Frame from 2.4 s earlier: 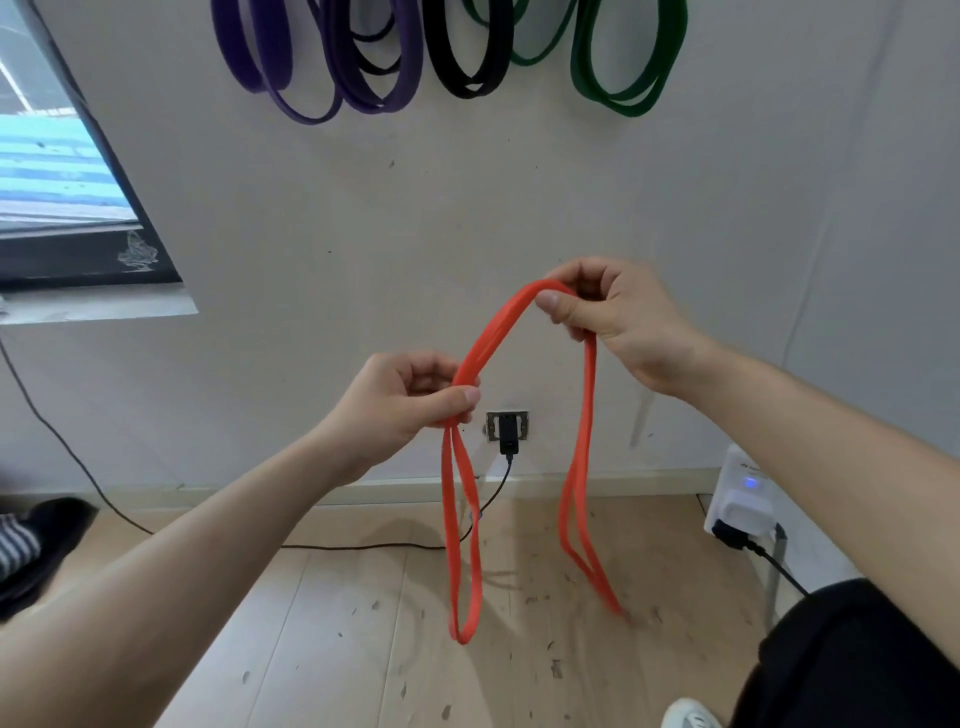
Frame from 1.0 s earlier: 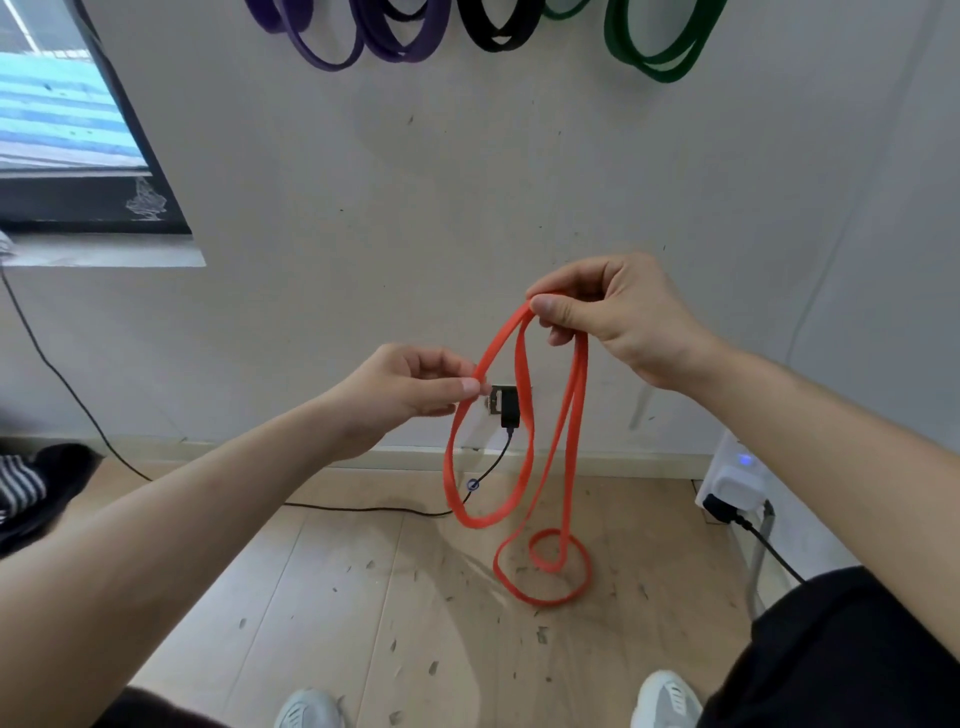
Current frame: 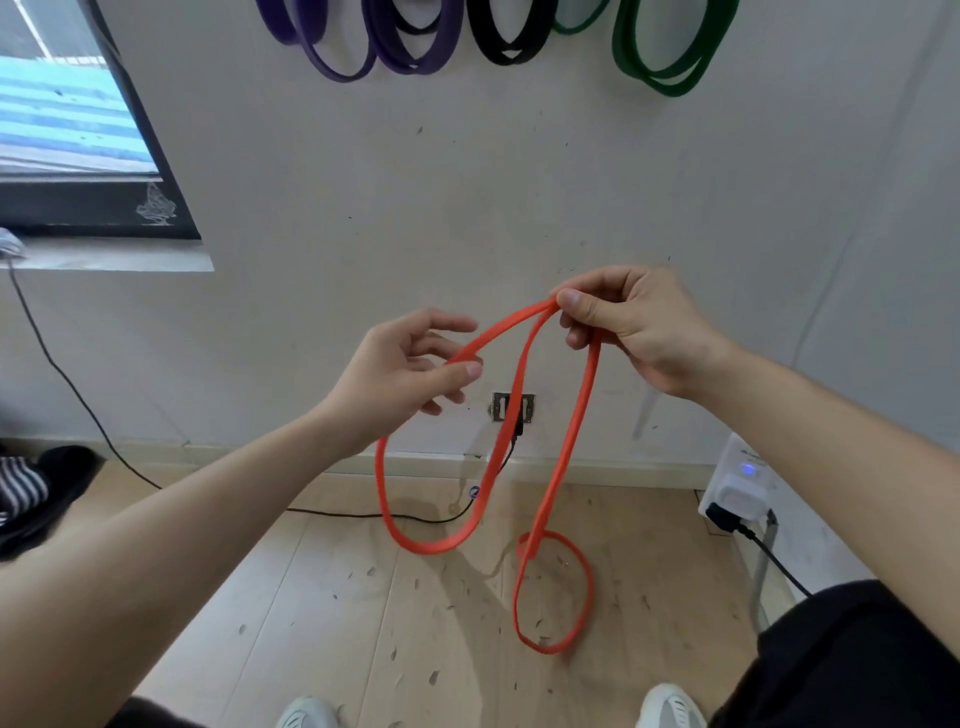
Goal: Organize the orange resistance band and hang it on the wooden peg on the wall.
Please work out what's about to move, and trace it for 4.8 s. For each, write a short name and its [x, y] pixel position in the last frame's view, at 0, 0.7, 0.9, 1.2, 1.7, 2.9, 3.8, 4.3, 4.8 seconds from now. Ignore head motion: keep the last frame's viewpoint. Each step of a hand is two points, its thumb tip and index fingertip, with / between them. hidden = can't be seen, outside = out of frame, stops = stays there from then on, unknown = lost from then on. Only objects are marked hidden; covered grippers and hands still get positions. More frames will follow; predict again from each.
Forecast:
orange resistance band: [591, 368] [581, 378] [589, 370] [603, 370] [559, 413] [557, 410] [637, 390] [617, 402] [569, 426]
left hand: [476, 368]/[471, 334] [515, 373]/[524, 373] [487, 373]/[497, 382] [472, 361]/[475, 343] [492, 365]/[494, 352] [488, 379]/[487, 394] [412, 345]/[431, 356] [414, 432]/[427, 419] [508, 392]/[519, 364]
right hand: [559, 299]/[552, 299] [553, 315]/[539, 310] [571, 300]/[558, 295] [588, 305]/[575, 302] [509, 364]/[499, 347] [515, 352]/[505, 340] [599, 318]/[597, 316] [579, 334]/[576, 329] [531, 366]/[521, 355]

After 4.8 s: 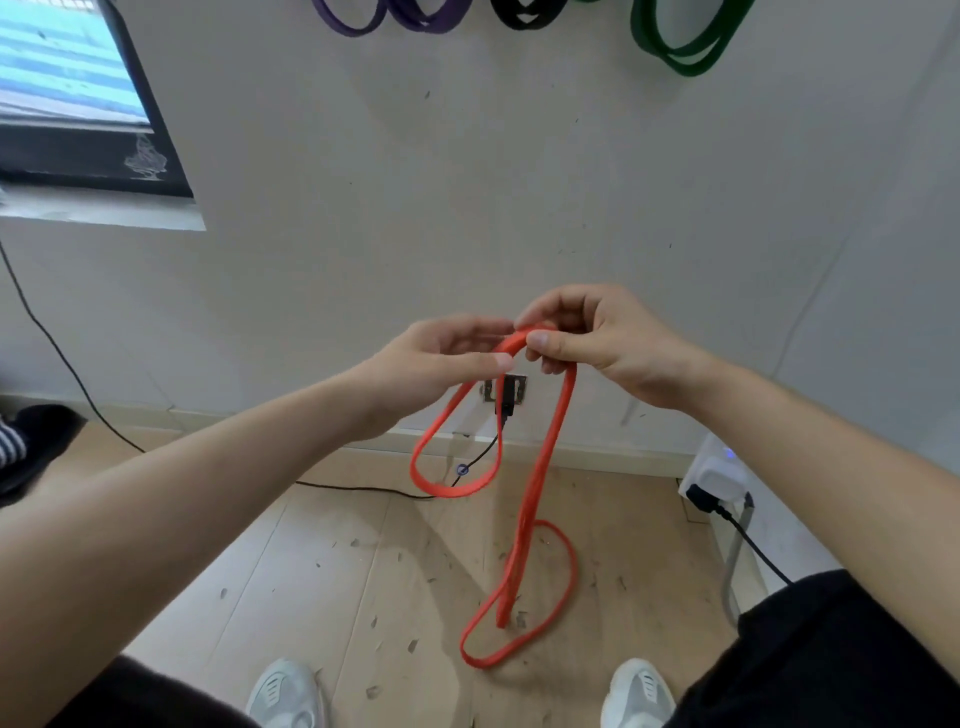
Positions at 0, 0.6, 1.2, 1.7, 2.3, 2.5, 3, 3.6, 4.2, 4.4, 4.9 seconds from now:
orange resistance band: [564, 402] [511, 377] [528, 268] [539, 313] [530, 256] [521, 267] [508, 309] [538, 338] [476, 378] [475, 365] [510, 305]
left hand: [505, 365]/[517, 338] [431, 255]/[449, 279] [448, 385]/[448, 375] [524, 297]/[524, 317] [491, 309]/[496, 310] [497, 312]/[502, 311] [528, 366]/[521, 320] [504, 423]/[501, 422] [492, 364]/[486, 373] [486, 376]/[476, 383] [489, 367]/[490, 358]
right hand: [530, 341]/[520, 329] [523, 437]/[517, 432] [545, 287]/[534, 269] [539, 416]/[540, 414] [546, 275]/[552, 261] [519, 296]/[518, 283] [528, 272]/[520, 253] [676, 186]/[676, 172] [605, 426]/[591, 410] [504, 389]/[501, 334] [532, 304]/[529, 313]

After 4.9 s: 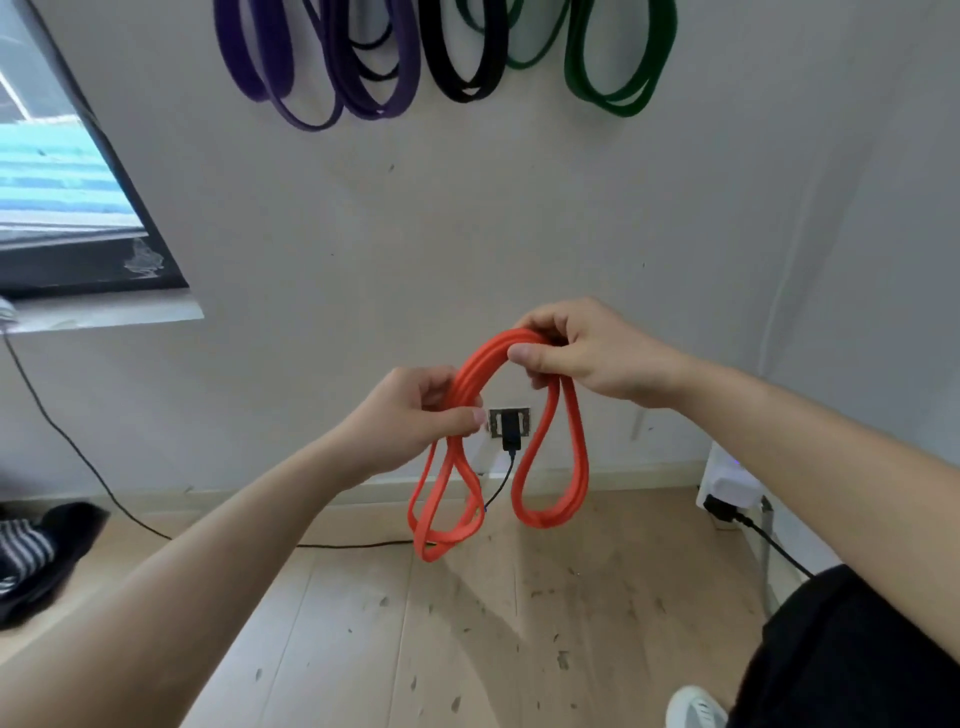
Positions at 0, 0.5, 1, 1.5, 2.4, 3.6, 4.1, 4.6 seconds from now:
orange resistance band: [492, 354] [566, 214] outside outside outside outside stops
left hand: [481, 416]/[481, 407] [551, 236]/[557, 242] outside outside outside outside outside outside
right hand: [511, 352]/[510, 359] [570, 258]/[566, 223] outside outside outside outside outside outside

